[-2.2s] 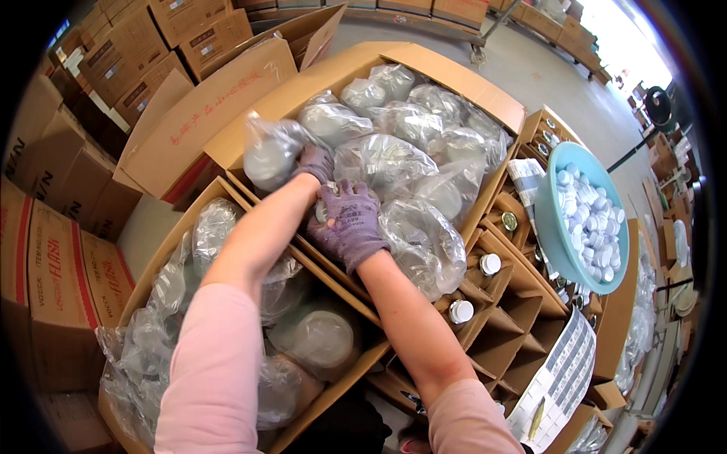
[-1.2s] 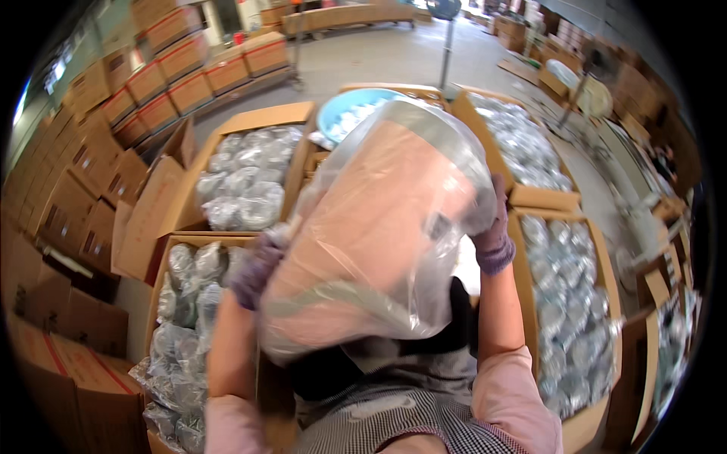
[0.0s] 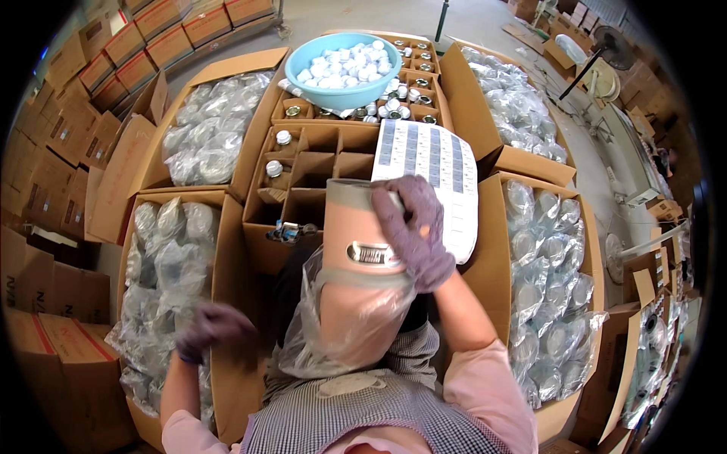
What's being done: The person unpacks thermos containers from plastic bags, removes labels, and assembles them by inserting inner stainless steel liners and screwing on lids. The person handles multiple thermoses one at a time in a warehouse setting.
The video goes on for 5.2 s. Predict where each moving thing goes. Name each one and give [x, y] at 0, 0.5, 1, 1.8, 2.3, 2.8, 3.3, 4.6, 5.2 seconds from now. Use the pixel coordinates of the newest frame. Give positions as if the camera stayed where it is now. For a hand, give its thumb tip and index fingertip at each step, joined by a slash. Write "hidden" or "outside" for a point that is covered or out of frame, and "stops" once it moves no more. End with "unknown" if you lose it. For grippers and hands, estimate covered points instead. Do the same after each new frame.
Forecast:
pink thermos with grey rim: [361, 267] [395, 243] [379, 259] [377, 271] [399, 264] [406, 261] [409, 277] [380, 275] [385, 259]
clear plastic bag: [338, 323] [376, 299] [361, 314] [355, 337] [355, 319] [357, 316] [367, 361] [342, 331] [349, 352]
small yellow knife: hidden hidden [325, 256] [365, 219] [379, 206] [342, 176] [343, 322] [331, 222] hidden
black oval sticker: [373, 253] [391, 256] [394, 254] [399, 268] [377, 235] stops
blue and white barcode sticker: hidden hidden hidden hidden hidden hidden [413, 251] [383, 241] [381, 240]
left hand: [239, 325]/[246, 320] [378, 206]/[381, 188] [324, 253]/[331, 250] [372, 292]/[377, 283] [383, 205]/[372, 203] [360, 179]/[341, 176] [355, 345]/[356, 320] [342, 232]/[337, 224] [385, 293]/[386, 288]
right hand: [374, 215]/[376, 194] [392, 216]/[407, 196] [409, 208]/[403, 191] [410, 207]/[408, 201] [473, 220]/[460, 218] [494, 211]/[463, 215] [497, 172]/[462, 172] [404, 274]/[433, 181] [401, 271]/[434, 183]

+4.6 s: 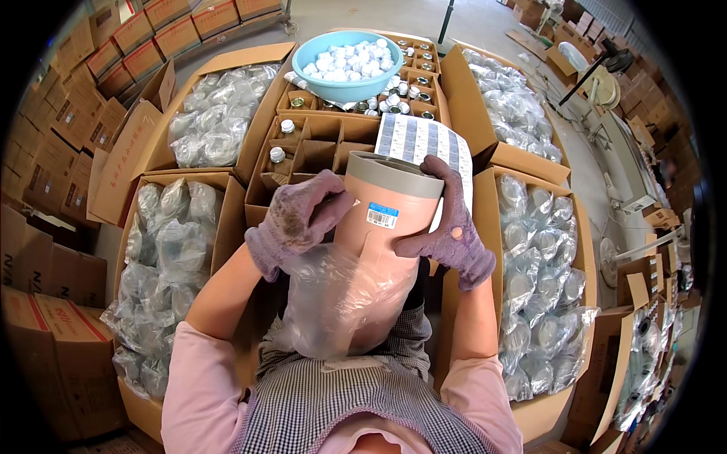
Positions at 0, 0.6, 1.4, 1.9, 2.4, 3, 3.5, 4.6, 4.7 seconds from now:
pink thermos with grey rim: [377, 247] [382, 232] [392, 241] [402, 227] [401, 229] [406, 234] [410, 239] [408, 245] [408, 246]
clear plastic bag: [338, 301] [343, 322] [341, 297] [353, 283] [361, 284] [389, 318] [394, 321] [371, 316] [368, 316]
small yellow knife: [332, 200] hidden hidden [391, 178] [385, 149] [407, 224] [405, 231] [397, 203] [396, 202]
blue and white barcode sticker: [382, 216] [379, 214] [391, 214] [425, 216] [417, 208] [406, 205] [406, 207] [418, 182] [417, 181]
left hand: [343, 203]/[339, 195] [383, 259]/[384, 252] [353, 157]/[349, 164] [393, 185]/[390, 175] [389, 159]/[389, 150] [391, 250]/[397, 221] [386, 254]/[392, 232] [407, 218]/[400, 204] [405, 217]/[399, 205]
right hand: [400, 247]/[429, 163] [398, 244]/[430, 165] [420, 239]/[448, 175] [442, 228]/[457, 176] [420, 212]/[453, 180] [437, 188]/[450, 182] stops

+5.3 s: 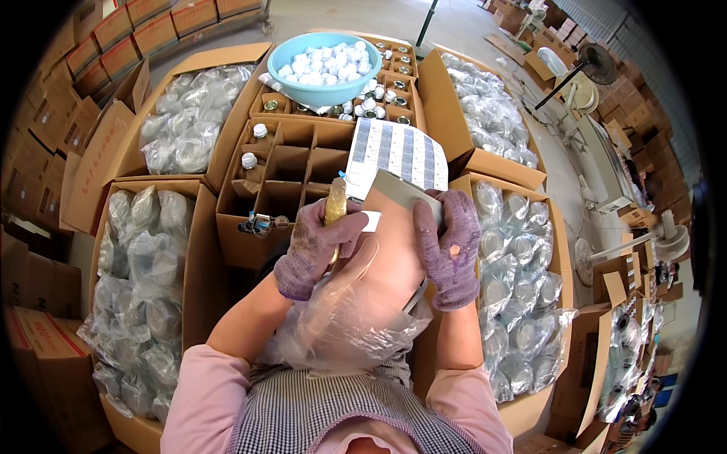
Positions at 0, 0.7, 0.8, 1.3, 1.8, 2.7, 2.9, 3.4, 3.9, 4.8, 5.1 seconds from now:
pink thermos with grey rim: [381, 263] [386, 250] [391, 243] [383, 211] [383, 211] [355, 237] [329, 243] [329, 238] [331, 241] [336, 216] [336, 216]
clear plastic bag: [346, 331] [347, 312] [351, 308] [341, 302] [341, 302] [336, 313] [318, 316] [319, 313] [322, 315] [321, 304] [321, 304]
small yellow knife: [335, 204] [370, 188] [373, 186] hidden hidden [362, 183] stops
blue and white barcode sticker: [342, 176] [369, 210] [369, 212] hidden hidden [355, 201] [355, 201] [355, 201] [355, 201] hidden hidden
white sheet of labels: [398, 166] [398, 166] [398, 166] [398, 166] [398, 166] [398, 166] [398, 166] [398, 166] [398, 166] [394, 190] [384, 185]
left hand: [360, 219]/[360, 219] [372, 197]/[363, 191] [375, 199]/[365, 195] [374, 168]/[374, 177] [361, 197]/[365, 194] [288, 144]/[307, 178] [265, 150]/[277, 184] [281, 145]/[289, 175] [290, 145]/[297, 177] [363, 172]/[365, 157] [362, 179]/[362, 157]
right hand: [417, 210]/[430, 203] [455, 234]/[460, 219] [460, 237]/[465, 219] [437, 166]/[434, 160] [403, 172]/[397, 176] [390, 196]/[393, 184] [399, 192]/[396, 182] [401, 223]/[398, 222] [398, 226]/[418, 213] [383, 187]/[389, 166] [385, 184]/[398, 161]

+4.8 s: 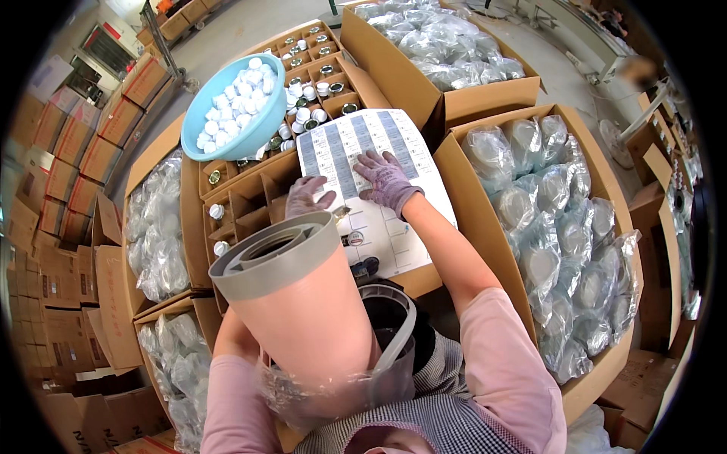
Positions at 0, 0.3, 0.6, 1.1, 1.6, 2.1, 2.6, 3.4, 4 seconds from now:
black oval sticker: [363, 268] [363, 268] [363, 268] [363, 268] [363, 268] [357, 269] [357, 267] [344, 255] [344, 255]
white sheet of labels: [375, 193] [363, 192] [361, 193] [359, 190] [360, 193] [366, 189] [367, 194] [357, 196] [364, 197]
left hand: [330, 197]/[322, 180] [337, 200]/[324, 176] [329, 199]/[308, 170] [313, 189]/[302, 165] [314, 193]/[300, 168] [310, 193]/[303, 181] [307, 201]/[305, 179] [328, 189]/[325, 170] [331, 193]/[333, 179]
right hand: [361, 198]/[355, 169] [361, 193]/[362, 158] [365, 194]/[366, 155] [346, 197]/[341, 157] [354, 181]/[363, 145] [408, 167]/[409, 153] [411, 164]/[410, 149] [350, 184]/[352, 176] [353, 183]/[356, 183]

